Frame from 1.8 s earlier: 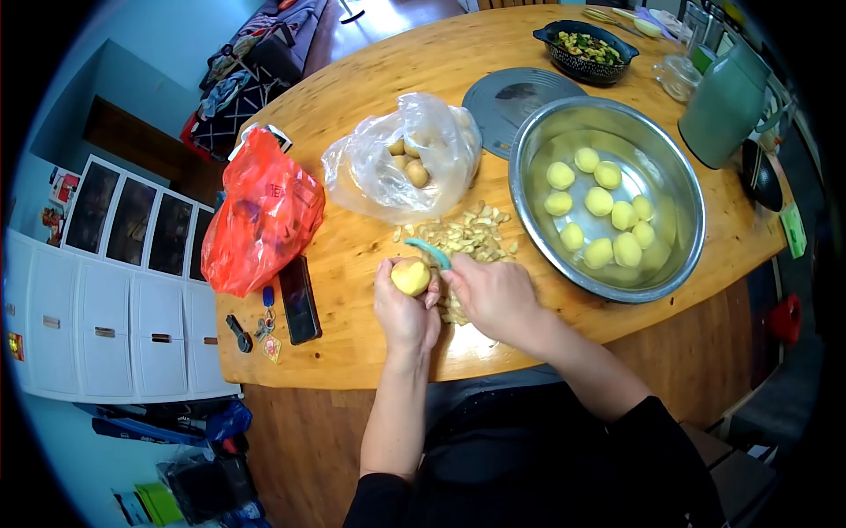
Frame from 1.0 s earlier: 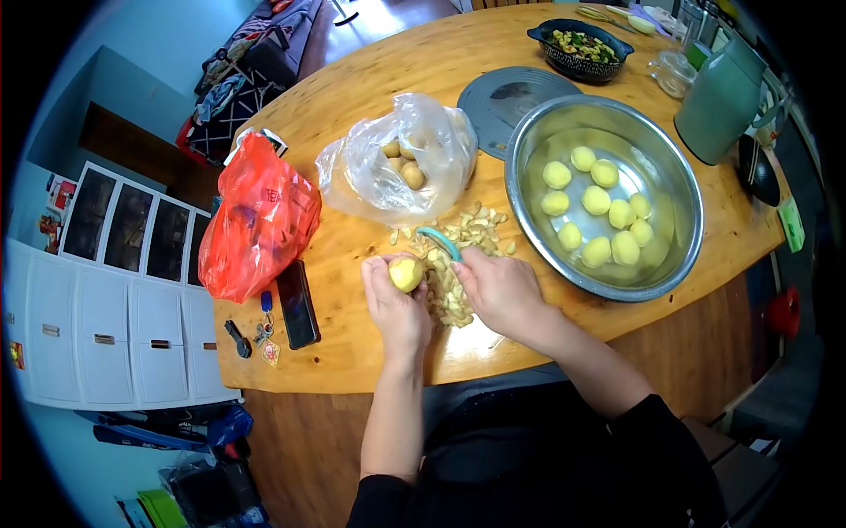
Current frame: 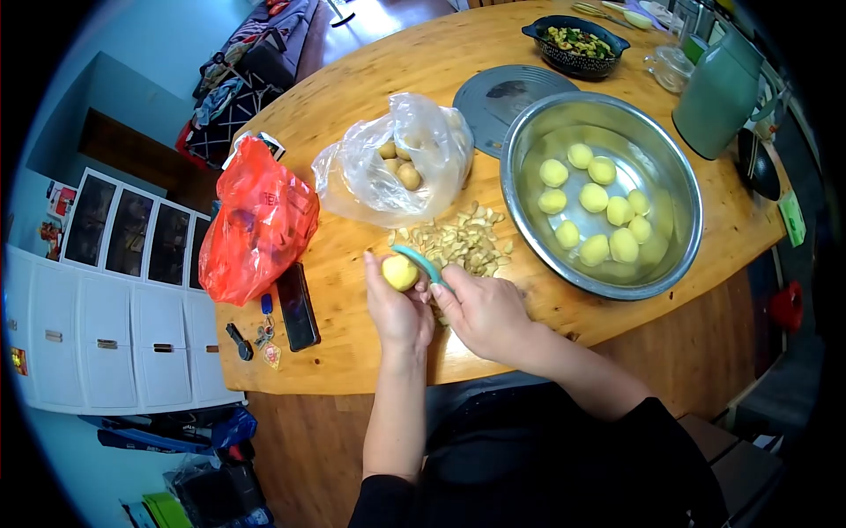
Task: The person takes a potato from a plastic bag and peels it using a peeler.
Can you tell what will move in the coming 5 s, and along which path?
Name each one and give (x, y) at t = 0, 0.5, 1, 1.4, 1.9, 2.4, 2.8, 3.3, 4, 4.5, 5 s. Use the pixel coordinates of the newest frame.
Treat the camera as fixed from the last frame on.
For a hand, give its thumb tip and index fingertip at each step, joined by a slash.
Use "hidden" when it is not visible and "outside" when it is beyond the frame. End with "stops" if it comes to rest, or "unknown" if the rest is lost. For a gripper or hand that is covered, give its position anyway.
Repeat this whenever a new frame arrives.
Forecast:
teal peeler: (419, 259) (437, 241) (432, 250) (431, 248) (422, 255) (438, 238) (424, 251) (443, 237) (420, 255) (448, 232) (416, 267)
left hand: (364, 257)/(392, 259) (364, 260)/(388, 256) (371, 260)/(393, 262) (367, 253)/(396, 256) (377, 252)/(397, 260) (365, 253)/(386, 257) (377, 253)/(397, 258) (376, 249)/(392, 257) (377, 247)/(404, 254) (373, 247)/(399, 239) (372, 250)/(399, 250)
right hand: (437, 291)/(452, 292) (452, 270)/(465, 274) (445, 278)/(460, 280) (442, 275)/(446, 291) (436, 287)/(449, 290) (451, 270)/(465, 270) (440, 283)/(456, 282) (454, 267)/(467, 270) (435, 287)/(449, 287) (458, 261)/(469, 267) (436, 292)/(452, 291)

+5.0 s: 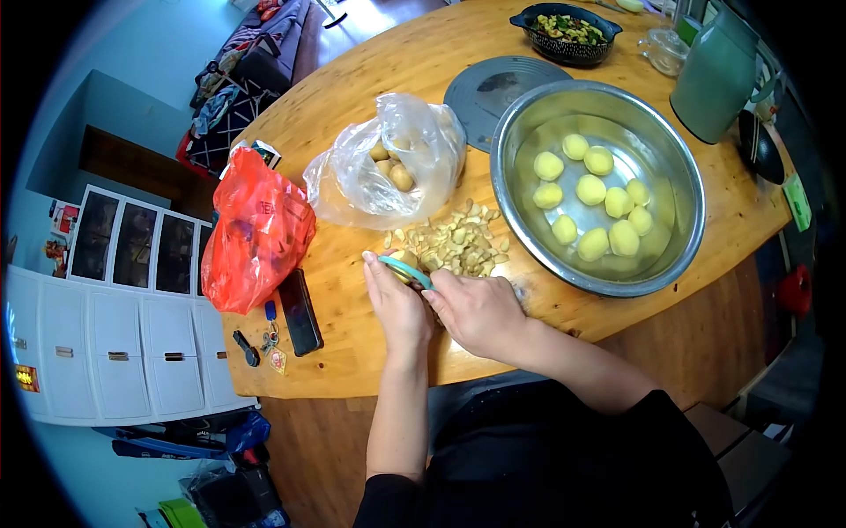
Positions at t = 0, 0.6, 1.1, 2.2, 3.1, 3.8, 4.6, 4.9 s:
teal peeler: (408, 271) (415, 257) (430, 241) (411, 265) (414, 260) (437, 235) (435, 238) (412, 263)
right hand: (430, 295)/(447, 293) (431, 290)/(446, 288) (445, 274)/(459, 276) (430, 292)/(445, 291) (429, 289)/(447, 291) (446, 265)/(457, 269) (446, 269)/(460, 272) (429, 293)/(445, 291)

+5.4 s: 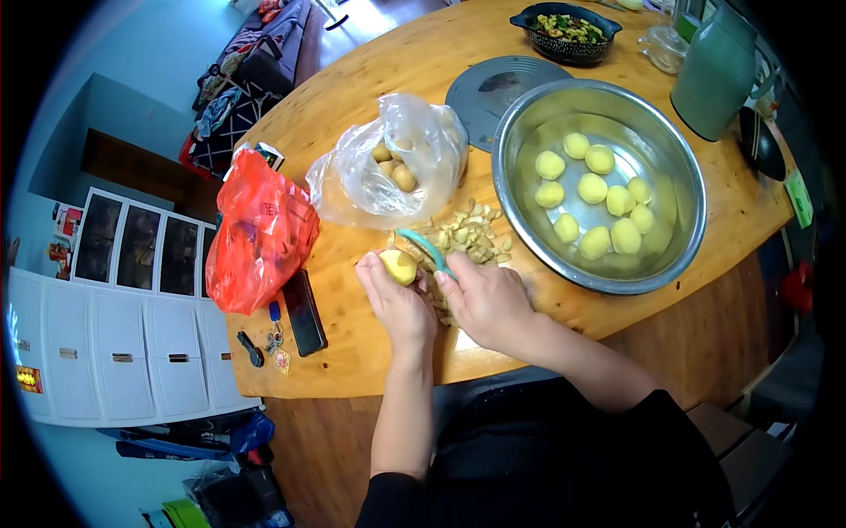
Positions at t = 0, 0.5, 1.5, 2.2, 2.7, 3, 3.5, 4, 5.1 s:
left hand: (364, 257)/(389, 254) (375, 264)/(397, 260) (369, 253)/(397, 249) (387, 249)/(405, 253) (379, 247)/(401, 245) (375, 252)/(392, 251) (381, 248)/(398, 255) (376, 247)/(405, 250) (383, 251)/(405, 252)

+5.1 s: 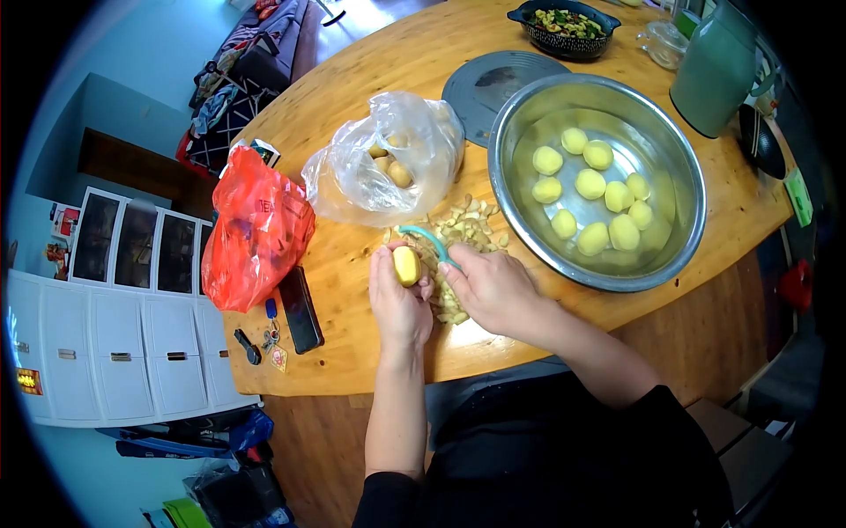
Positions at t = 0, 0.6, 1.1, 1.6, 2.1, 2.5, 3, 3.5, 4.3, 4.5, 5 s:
teal peeler: (431, 240) (431, 236) (409, 268) (433, 236) (411, 270) (423, 252) (426, 250) (440, 233) (431, 230) (427, 210) (439, 231)
small yellow potato: (407, 265) (399, 263) (403, 266) (404, 265) (408, 267) (413, 272) (408, 271) (407, 271) (537, 210) (571, 195) (571, 195)
left hand: (378, 247)/(401, 248) (369, 243)/(400, 244) (378, 246)/(405, 251) (384, 245)/(406, 245) (360, 256)/(408, 248) (380, 250)/(410, 242) (379, 251)/(410, 245) (377, 248)/(413, 252) (579, 224)/(572, 200) (572, 193)/(556, 158) (402, 258)/(400, 247)
right hand: (446, 267)/(461, 268) (446, 267)/(461, 270) (436, 292)/(447, 285) (448, 265)/(462, 268) (436, 296)/(449, 288) (446, 280)/(459, 277) (447, 278)/(463, 280) (454, 265)/(469, 268) (453, 268)/(455, 240) (458, 263)/(462, 241) (451, 257)/(442, 273)

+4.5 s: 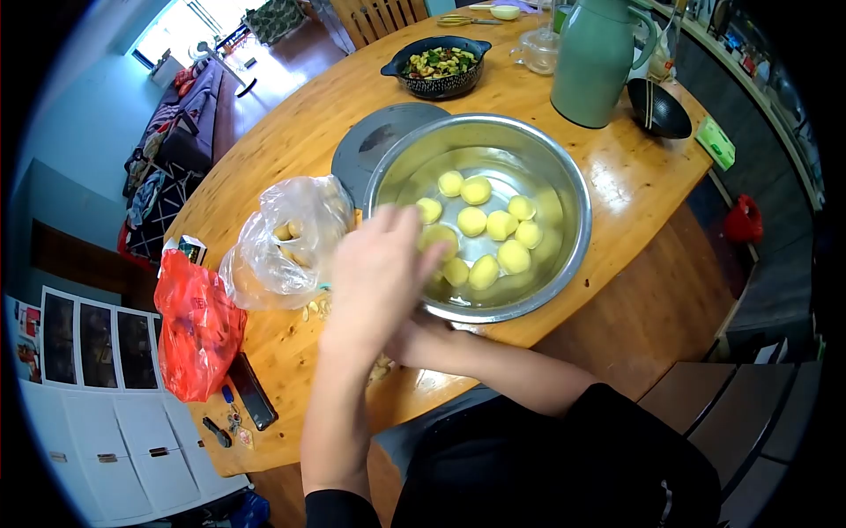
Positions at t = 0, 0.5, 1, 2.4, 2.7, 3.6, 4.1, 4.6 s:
teal peeler: (324, 288) (336, 305) (343, 305) (349, 296) (350, 296) (347, 305) (346, 307) (329, 336)
small brown potato: hidden hidden hidden hidden hidden hidden (251, 273) (320, 363)
left hand: (434, 246)/(412, 219) (314, 333)/(311, 323) (349, 329)/(323, 312) (334, 329)/(332, 331) (302, 312)/(302, 298) (252, 269)/(244, 263) (260, 280)/(241, 264) (298, 356)/(314, 340)
right hand: (361, 328)/(361, 307) (351, 325)/(349, 340) (357, 330)/(365, 328) (361, 322)/(366, 311) (356, 322)/(361, 313) (355, 330)/(361, 321) (355, 332)/(360, 320) (348, 357)/(355, 350)

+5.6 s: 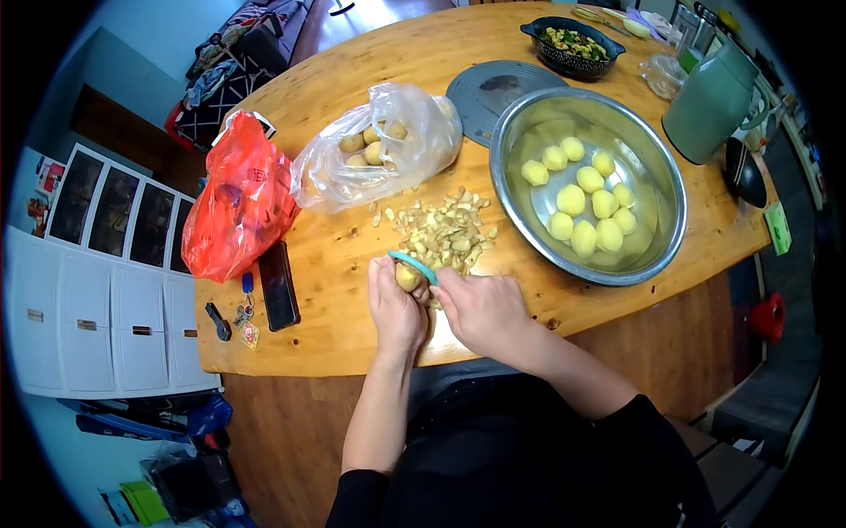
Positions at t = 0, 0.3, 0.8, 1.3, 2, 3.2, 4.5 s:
teal peeler: (416, 265) (438, 238) (420, 252) (418, 251) (424, 241) (431, 229) (426, 231)
small brown potato: (407, 275) (393, 274) (396, 275) (396, 266) (393, 259) stops
left hand: (381, 258)/(398, 268) (363, 257)/(386, 259) (368, 259)/(387, 259) (370, 252)/(395, 249) (364, 253)/(384, 246) (363, 257)/(379, 248) (364, 245)/(386, 242)
right hand: (438, 295)/(449, 292) (452, 272)/(463, 273) (439, 281)/(451, 280) (431, 283)/(443, 282) (434, 273)/(447, 273) (444, 264)/(455, 264) (433, 268)/(441, 273)

